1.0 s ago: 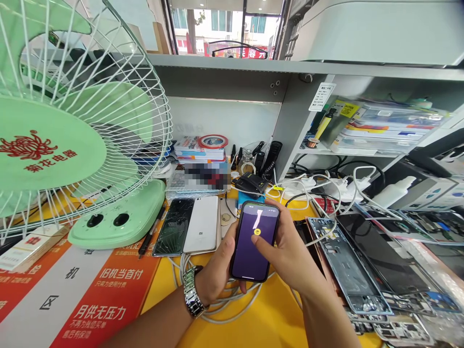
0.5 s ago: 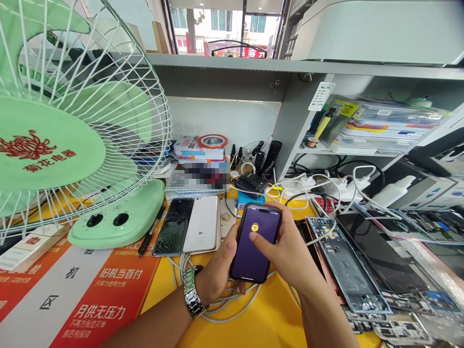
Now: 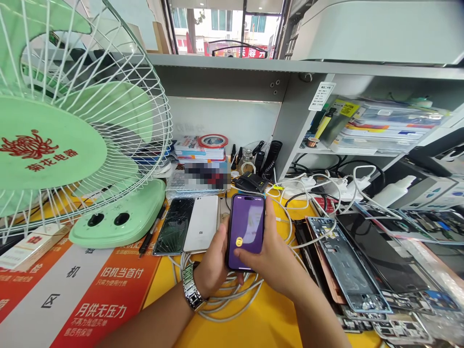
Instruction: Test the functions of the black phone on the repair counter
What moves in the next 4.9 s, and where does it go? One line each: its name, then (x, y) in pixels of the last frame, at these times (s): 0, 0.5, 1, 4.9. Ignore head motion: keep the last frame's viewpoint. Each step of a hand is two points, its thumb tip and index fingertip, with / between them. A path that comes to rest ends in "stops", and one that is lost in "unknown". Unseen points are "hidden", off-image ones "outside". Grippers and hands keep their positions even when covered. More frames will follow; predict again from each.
black smartphone with purple screen: (246, 232) (244, 230) (237, 224) hidden
left hand: (229, 223)/(246, 214) (223, 220)/(244, 210) (214, 215)/(239, 204) unknown
right hand: (241, 245)/(270, 198) (260, 218)/(253, 207) (247, 238)/(240, 212) unknown

